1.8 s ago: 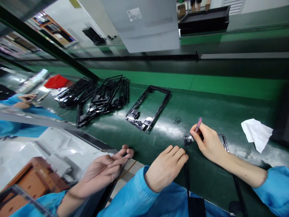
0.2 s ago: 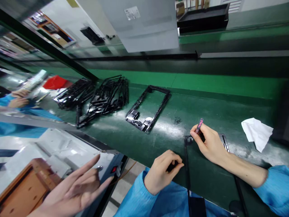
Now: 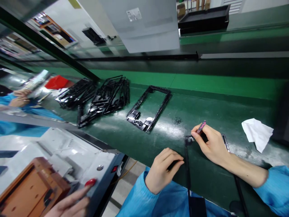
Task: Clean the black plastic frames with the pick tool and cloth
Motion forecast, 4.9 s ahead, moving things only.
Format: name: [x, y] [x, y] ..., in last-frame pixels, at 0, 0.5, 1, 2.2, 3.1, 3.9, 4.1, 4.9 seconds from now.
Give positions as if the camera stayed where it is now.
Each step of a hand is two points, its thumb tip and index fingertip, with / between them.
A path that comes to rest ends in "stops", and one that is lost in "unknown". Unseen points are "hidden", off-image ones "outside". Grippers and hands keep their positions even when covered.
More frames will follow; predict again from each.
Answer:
pink metal pick tool: [201, 128] [200, 155] [202, 158] stops
left hand: [183, 163]/[184, 161] [190, 171]/[189, 148] [189, 169]/[189, 149] stops
right hand: [194, 131]/[194, 134] [190, 158]/[191, 162] [191, 158]/[192, 162] stops

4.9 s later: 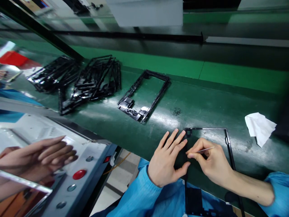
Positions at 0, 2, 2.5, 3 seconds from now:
pink metal pick tool: [202, 150] hidden [192, 139] [194, 144]

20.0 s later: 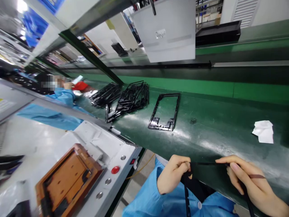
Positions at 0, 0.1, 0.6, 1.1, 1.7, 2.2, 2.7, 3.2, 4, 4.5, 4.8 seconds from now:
left hand: [189, 167]/[189, 178] [187, 167]/[189, 179] [188, 168]/[189, 180] [187, 168]/[189, 180] [187, 168]/[188, 177] [188, 169]/[188, 177] [188, 169]/[188, 178] [188, 168]/[188, 178] [187, 170]/[190, 180] [176, 141]/[178, 155] [154, 121]/[163, 131]

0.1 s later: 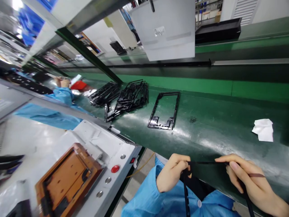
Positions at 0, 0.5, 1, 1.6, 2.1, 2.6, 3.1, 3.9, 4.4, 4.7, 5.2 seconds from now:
left hand: [187, 166]/[189, 177] [187, 167]/[189, 179] [186, 166]/[188, 178] [187, 167]/[187, 176] [188, 168]/[188, 175] [188, 167]/[188, 177] [187, 167]/[188, 177] [186, 168]/[190, 179] [176, 140]/[177, 154] [153, 120]/[162, 130] [188, 169]/[192, 179]

